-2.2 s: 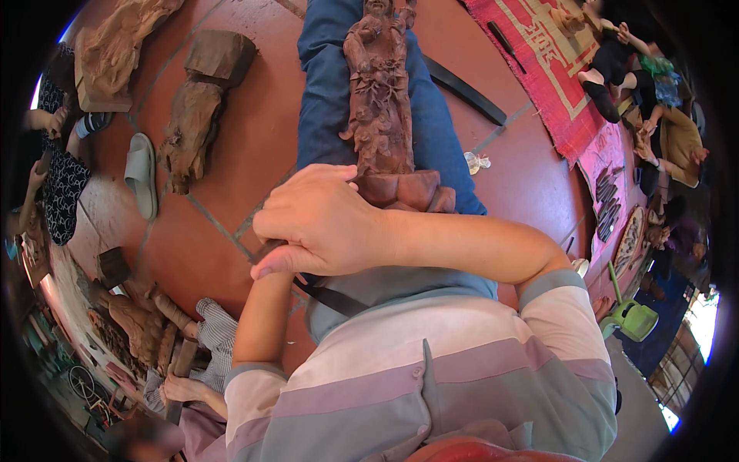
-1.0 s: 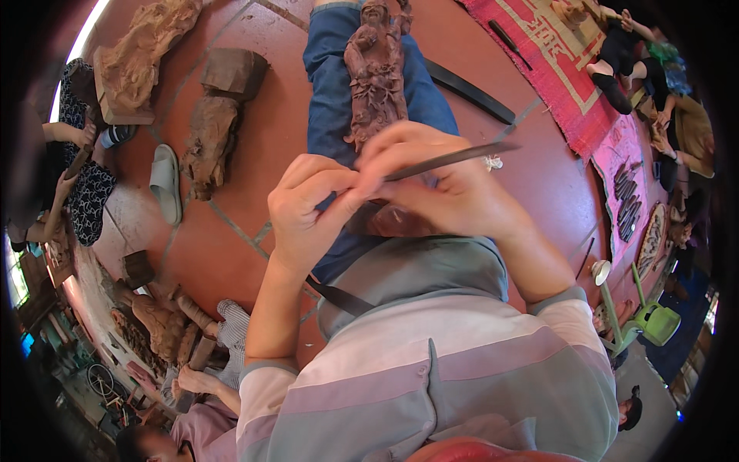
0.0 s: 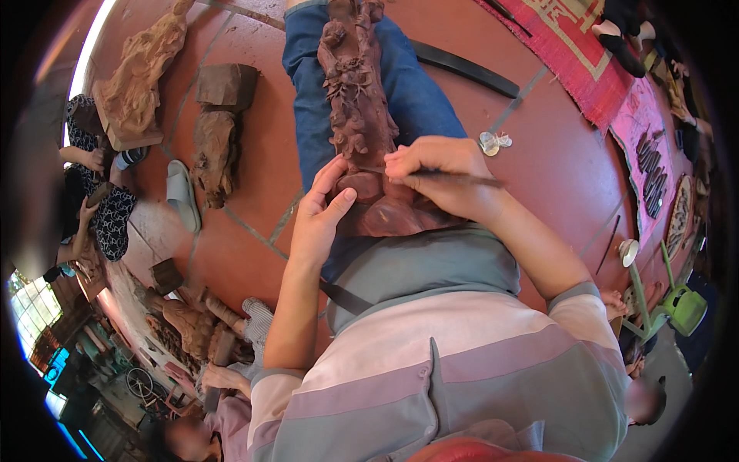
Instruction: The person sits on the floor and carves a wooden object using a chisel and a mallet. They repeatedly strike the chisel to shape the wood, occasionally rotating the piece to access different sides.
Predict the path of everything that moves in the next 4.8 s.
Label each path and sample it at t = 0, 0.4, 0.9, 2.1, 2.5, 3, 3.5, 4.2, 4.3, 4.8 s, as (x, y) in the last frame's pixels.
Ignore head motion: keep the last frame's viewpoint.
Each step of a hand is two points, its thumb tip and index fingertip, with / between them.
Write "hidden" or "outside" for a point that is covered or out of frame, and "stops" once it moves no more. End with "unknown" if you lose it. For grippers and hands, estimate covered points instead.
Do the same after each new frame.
thin flat metal chisel: (439, 178) (429, 198) (423, 195) (422, 169) (428, 162) (433, 161) (428, 155) (415, 189) (419, 153) (412, 163)
left hand: (351, 190)/(347, 161) (353, 190)/(348, 161) (354, 189)/(349, 160) (367, 186)/(362, 156) (367, 185)/(361, 155) (366, 186)/(358, 156) (364, 186)/(357, 155) (359, 187)/(354, 158) stops
right hand: (396, 176)/(394, 169) (388, 186)/(385, 176) (390, 190)/(386, 182) (374, 167)/(374, 160) (378, 166)/(374, 161) (384, 166)/(377, 160) (382, 167)/(377, 160) (373, 176)/(370, 167) (368, 166)/(368, 157) (368, 171)/(369, 168)

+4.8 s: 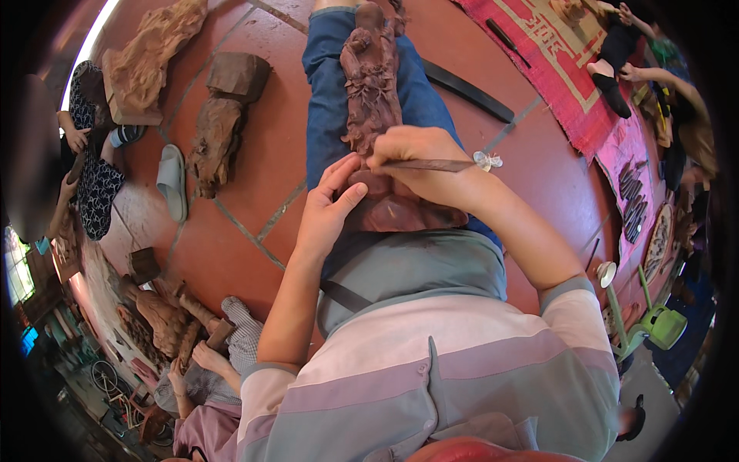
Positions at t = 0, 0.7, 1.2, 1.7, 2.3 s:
thin flat metal chisel: (421, 165) (449, 156) (439, 168) (433, 155) (437, 183)
left hand: (363, 185)/(359, 157) (364, 184)/(357, 157) (361, 186)/(354, 159) (352, 187)/(343, 160) (370, 213)/(342, 174)
right hand: (379, 169)/(381, 166) (401, 155)/(399, 149) (394, 167)/(396, 160) (411, 169)/(400, 159) (413, 184)/(408, 173)

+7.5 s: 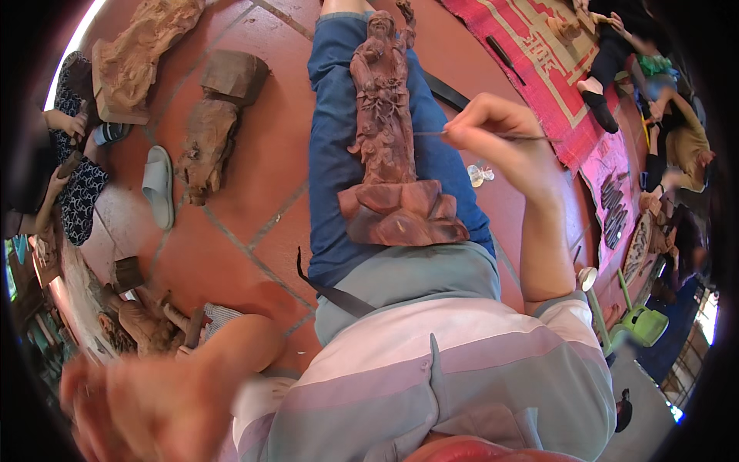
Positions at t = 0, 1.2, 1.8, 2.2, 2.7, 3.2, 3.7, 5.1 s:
thin flat metal chisel: (479, 135) (194, 126) (204, 119) (215, 111) stops
wooden-handled chisel: (505, 60) (503, 70) (503, 69) (432, 133) (517, 235) (505, 224) (464, 162) (458, 144)
long dark bar mallet: (450, 95) (450, 95) (450, 95) (450, 95) (449, 105) (495, 152) (539, 193) (529, 192)
left hand: (103, 440)/(101, 445) (199, 146)/(194, 145) (234, 95)/(233, 87) (482, 131)/(462, 93) (527, 265)/(542, 216) (529, 248)/(554, 201) (529, 176)/(540, 142) (525, 145)/(502, 145)
right hand: (455, 140)/(461, 138) (523, 99)/(523, 93) (500, 84)/(498, 83) (459, 162)/(448, 152) (464, 131)/(465, 108) (489, 195)/(492, 173) (514, 221)/(519, 193) (498, 207)/(509, 191)

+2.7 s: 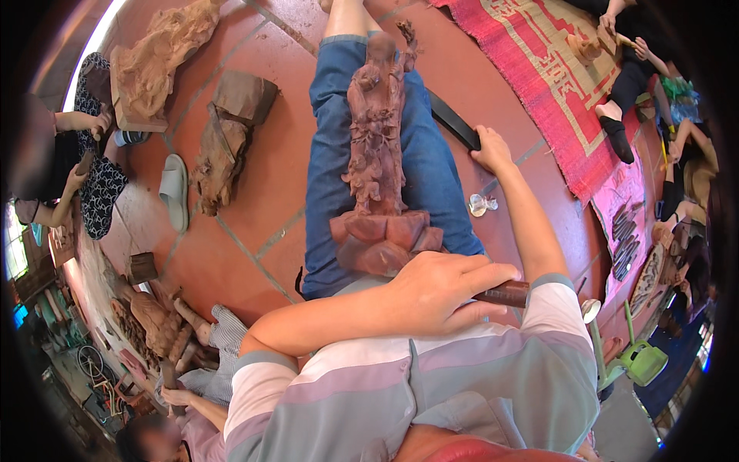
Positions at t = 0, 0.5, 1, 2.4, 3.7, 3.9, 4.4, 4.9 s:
wooden-handled chisel: (485, 291) (474, 280) (449, 206) (445, 187) (467, 222) (451, 220) (421, 203) (455, 245)
long dark bar mallet: (460, 126) (500, 181) (537, 231) (527, 228) (561, 247) (534, 242) (527, 233) (523, 225)
left hand: (496, 318)/(518, 272) (499, 304)/(530, 262) (514, 226)/(528, 194) (512, 194)/(490, 191) (514, 285)/(520, 261) (498, 291)/(480, 257) (469, 244)/(451, 234) (504, 304)/(505, 262)
right hand: (473, 155)/(476, 131) (488, 226)/(495, 203) (508, 258)/(516, 230) (492, 243)/(505, 227) (507, 255)/(525, 235) (496, 251)/(508, 238) (489, 247)/(501, 236) (485, 245)/(497, 225)

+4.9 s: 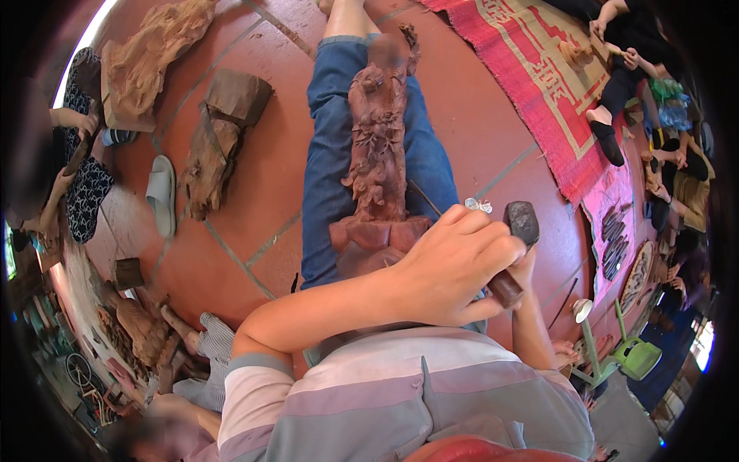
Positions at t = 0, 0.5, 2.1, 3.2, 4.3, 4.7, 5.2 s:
wooden-handled chisel: (464, 247) (459, 190) (448, 172) (323, 235) (341, 84) (295, 88) (288, 195)
long dark bar mallet: (521, 228) (529, 226) (516, 223) (474, 245) (446, 238) (447, 232) (461, 169)
left hand: (513, 305)/(514, 263) (520, 237)/(507, 228) (492, 167)/(478, 185) (420, 256)/(388, 208) (355, 95)/(355, 70) (331, 79)/(326, 67) (314, 154)/(319, 151)
right hand: (484, 248)/(496, 227) (493, 243)/(506, 226) (486, 227)/(500, 214) (462, 254)/(472, 235) (455, 256)/(459, 231) (455, 248)/(460, 223) (459, 197)/(472, 184)

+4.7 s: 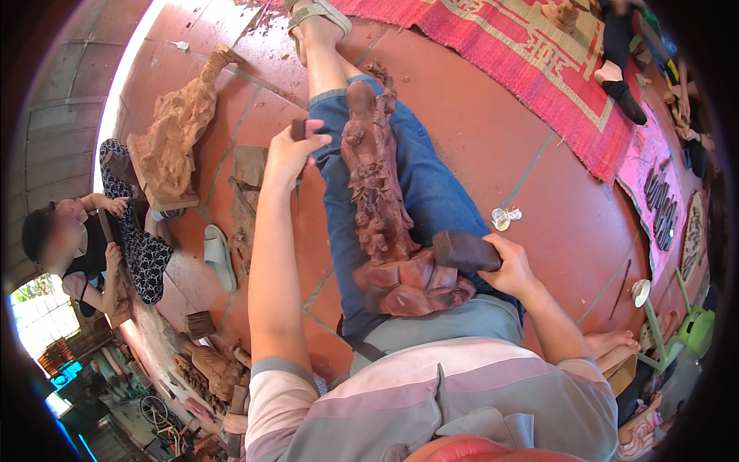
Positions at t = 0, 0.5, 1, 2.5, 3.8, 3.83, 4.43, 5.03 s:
reddish carved wooden statue: (378, 202) (378, 202) (378, 202) (322, 230) (281, 313) (282, 323) outside (391, 282)
wooden-handled chisel: (298, 156) (315, 251) (322, 243) (193, 210) (169, 301) (169, 311) outside hidden
long dark bar mallet: (470, 253) (485, 179) hidden (483, 189) (483, 189) (483, 189) hidden hidden
left hand: (326, 139)/(320, 127) (326, 213)/(335, 205) (328, 204)/(345, 193) (161, 162)/(191, 132) (135, 259)/(146, 216) (136, 268)/(145, 223) unknown
right hand: (481, 267)/(481, 242) (489, 207)/(500, 191) (444, 149)/(442, 148) (258, 103)/(255, 94) (283, 275)/(257, 213) (271, 283)/(248, 212) outside/(151, 421) (374, 205)/(373, 156)

